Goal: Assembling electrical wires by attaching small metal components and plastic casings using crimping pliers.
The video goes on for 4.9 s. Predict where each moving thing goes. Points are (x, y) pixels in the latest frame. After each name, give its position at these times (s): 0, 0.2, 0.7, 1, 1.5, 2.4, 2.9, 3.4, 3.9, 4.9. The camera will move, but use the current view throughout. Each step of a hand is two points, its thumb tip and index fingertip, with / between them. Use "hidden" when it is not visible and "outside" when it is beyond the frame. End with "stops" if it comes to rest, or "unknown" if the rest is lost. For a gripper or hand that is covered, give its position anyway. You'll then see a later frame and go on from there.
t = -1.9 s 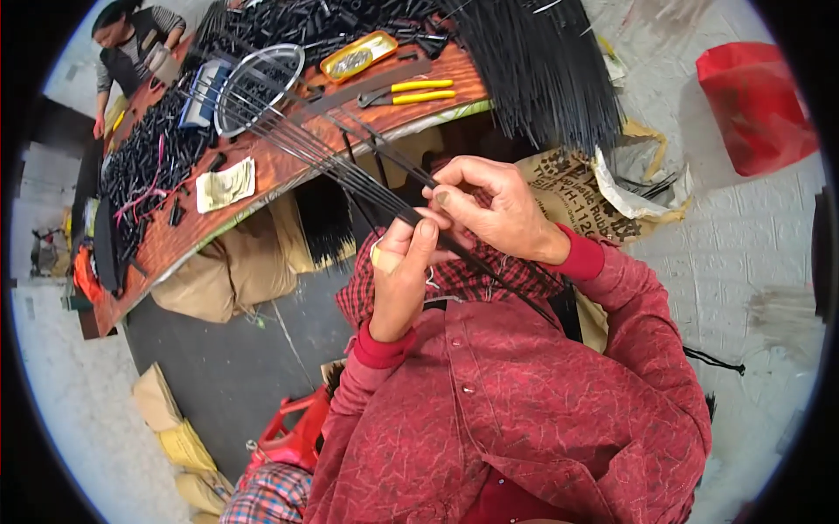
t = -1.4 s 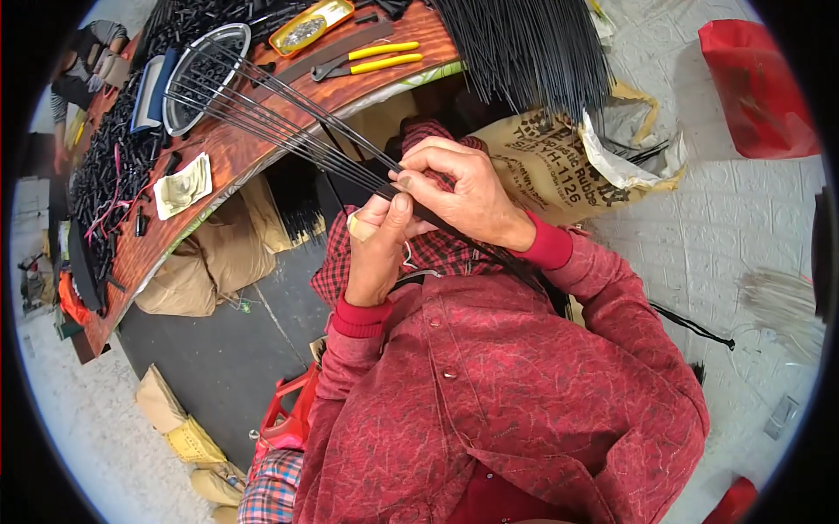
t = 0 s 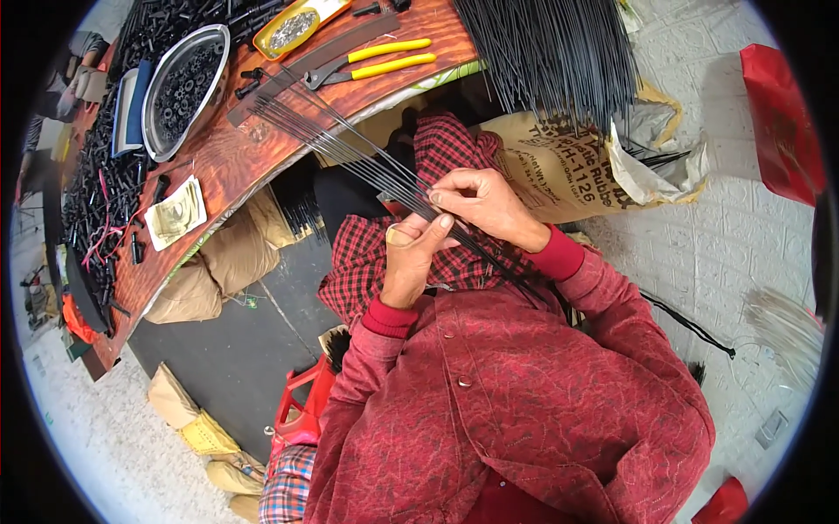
bundle of thin black hinged rods: (406, 196) (408, 197) (408, 198) (405, 197) (420, 203) (420, 208) (420, 210) (413, 213) (421, 196) (426, 204)
few thin black rods: (413, 177) (412, 172) (418, 165) (418, 157) (432, 171) (418, 178) hidden hidden hidden hidden
left hand: (443, 213)/(447, 200) (446, 214)/(454, 202) (440, 210)/(447, 201) (441, 207)/(447, 201) (457, 220)/(462, 208) (454, 221)/(460, 212) (465, 236)/(472, 225) (463, 246)/(471, 233) (456, 260)/(461, 236) (426, 197)/(419, 147)
right hand: (438, 188)/(434, 188) (433, 195)/(435, 203) (437, 192)/(447, 193) (445, 185)/(451, 187) (454, 183)/(453, 191) (436, 203)/(433, 204) (447, 222)/(444, 220) (439, 239)/(441, 243) (441, 219)/(434, 227) (449, 212)/(430, 233)

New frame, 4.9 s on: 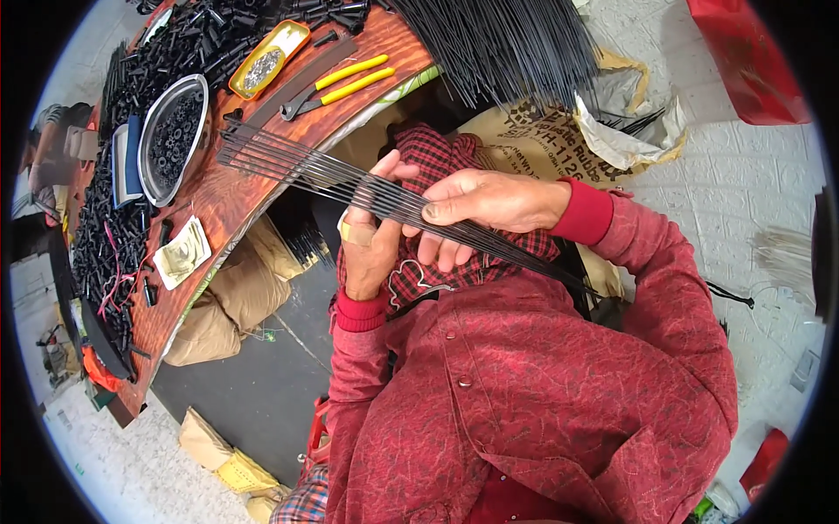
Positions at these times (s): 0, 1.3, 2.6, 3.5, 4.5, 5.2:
bundle of thin black hinged rods: (406, 208) (379, 203) (375, 131) (325, 176) (280, 238) (318, 261)
left hand: (407, 202)/(393, 157) (406, 219)/(412, 171) (363, 205)/(373, 175) (328, 185)/(332, 157) (301, 166)/(301, 136) (340, 259)/(329, 189)
right hand: (426, 210)/(415, 235) (409, 216)/(401, 240) (367, 158)/(367, 202) (304, 219)/(316, 253) (306, 259)/(308, 268) (340, 272)/(346, 279)

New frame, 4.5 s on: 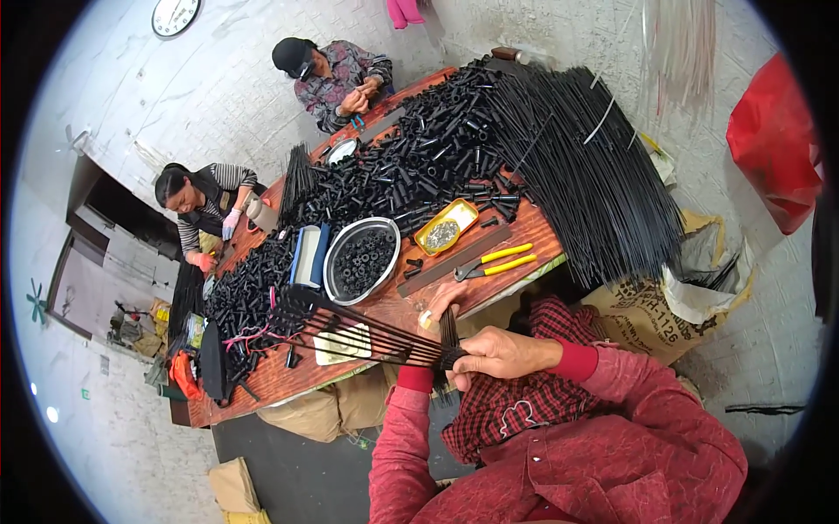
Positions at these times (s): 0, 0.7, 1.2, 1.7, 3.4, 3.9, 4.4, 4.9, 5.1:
bundle of thin black hinged rods: (439, 354) (465, 374) (458, 348) (458, 358) (455, 323) (453, 323) (454, 358) (445, 339) (445, 335)
left hand: (461, 310)/(467, 289) (481, 376)/(484, 329) (489, 361)/(494, 338) (493, 364)/(495, 356) (463, 352)/(479, 304) (469, 352)/(482, 304) (470, 325)/(475, 305) (438, 290)/(445, 274) (433, 280)/(440, 261)
right hand: (460, 369)/(457, 376) (479, 383)/(479, 392) (473, 357)/(466, 365) (477, 369)/(457, 361) (464, 333)/(466, 351) (464, 336)/(464, 349) (467, 368)/(466, 376) (456, 347)/(454, 349) (455, 344)/(452, 344)

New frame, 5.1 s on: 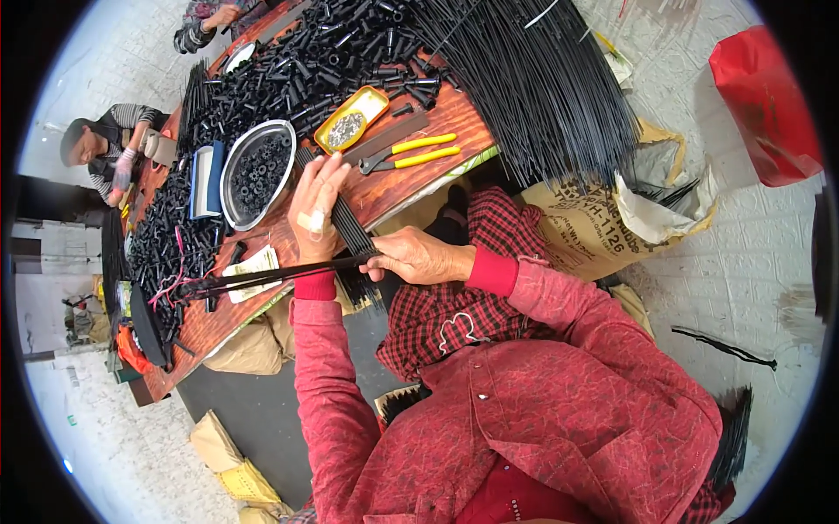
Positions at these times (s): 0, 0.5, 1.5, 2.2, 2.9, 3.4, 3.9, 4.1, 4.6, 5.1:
bundle of thin black hinged rods: (359, 255) (362, 256) (368, 241) (359, 217) (350, 198) (349, 198) (363, 190) stops
yellow rectangular tray: (351, 119) (351, 119) (351, 119) (351, 119) (348, 121) (380, 85) stops
small round yellow dish of metal parts: (343, 130) (343, 130) (343, 130) (343, 130) (345, 129) (375, 90) (369, 86) stops
yellow-handled pliers: (410, 152) (410, 152) (410, 152) (410, 152) (410, 152) (410, 152) (410, 152) (406, 151) (433, 129) (434, 111)
left hand: (339, 191)/(345, 166) (327, 177)/(336, 154) (397, 271)/(385, 209) (385, 224)/(389, 193) (386, 222)/(393, 192) (385, 222)/(393, 193) (394, 213)/(404, 185) stops
right hand: (372, 265)/(369, 265) (376, 269)/(366, 265) (389, 257)/(387, 260) (391, 252)/(385, 236) (387, 113)/(386, 108) (413, 89)/(418, 88) (414, 85)/(409, 80) (407, 152)/(397, 141) (436, 145)/(436, 124) (436, 125)/(438, 109)

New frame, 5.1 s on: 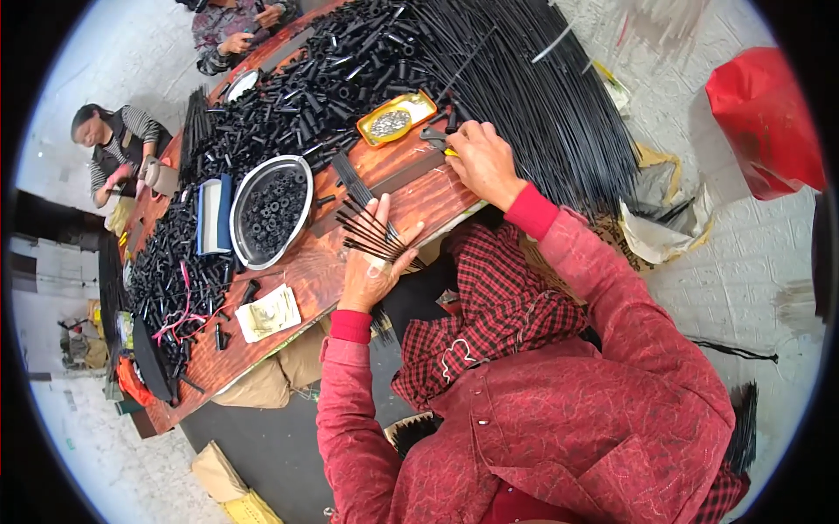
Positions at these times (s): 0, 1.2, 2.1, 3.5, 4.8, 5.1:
left hand: (411, 252)/(421, 225) (363, 240)/(341, 193) (348, 247)/(341, 223) (355, 235)/(353, 221) (364, 249)/(357, 232) (364, 250)/(359, 233)
right hand: (449, 160)/(450, 144) (376, 253)/(400, 228) (377, 259)/(369, 241) (395, 252)/(390, 234) (405, 104)/(413, 99) (408, 106)/(414, 102)

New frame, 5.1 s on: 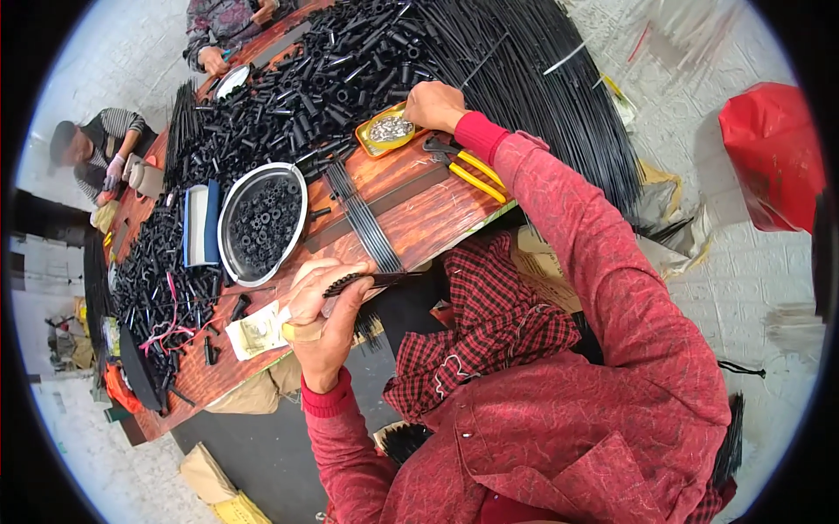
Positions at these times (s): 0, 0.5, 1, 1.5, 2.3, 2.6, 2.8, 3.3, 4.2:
bundle of thin black hinged rods: (378, 269) (378, 270) (372, 272) (369, 271) (361, 274) (369, 266) (373, 264) (373, 264) (377, 271)
small round yellow dish of metal parts: (389, 130) (384, 161) (380, 174) (366, 164) (279, 215) stops
left hand: (370, 282)/(364, 264) (371, 281)/(365, 264) (374, 285)/(369, 266) (372, 282)/(367, 266) (374, 287)/(369, 271) (372, 282)/(367, 265) (374, 282)/(367, 264) (365, 266)/(364, 251) (373, 261)/(366, 243)
right hand: (409, 114)/(416, 109) (401, 137)/(402, 135) (397, 147)/(400, 145) (381, 138)/(383, 135) (297, 167)/(303, 164) (391, 121)/(392, 121) (393, 125)/(395, 122) (376, 113)/(374, 111) (407, 234)/(373, 239)

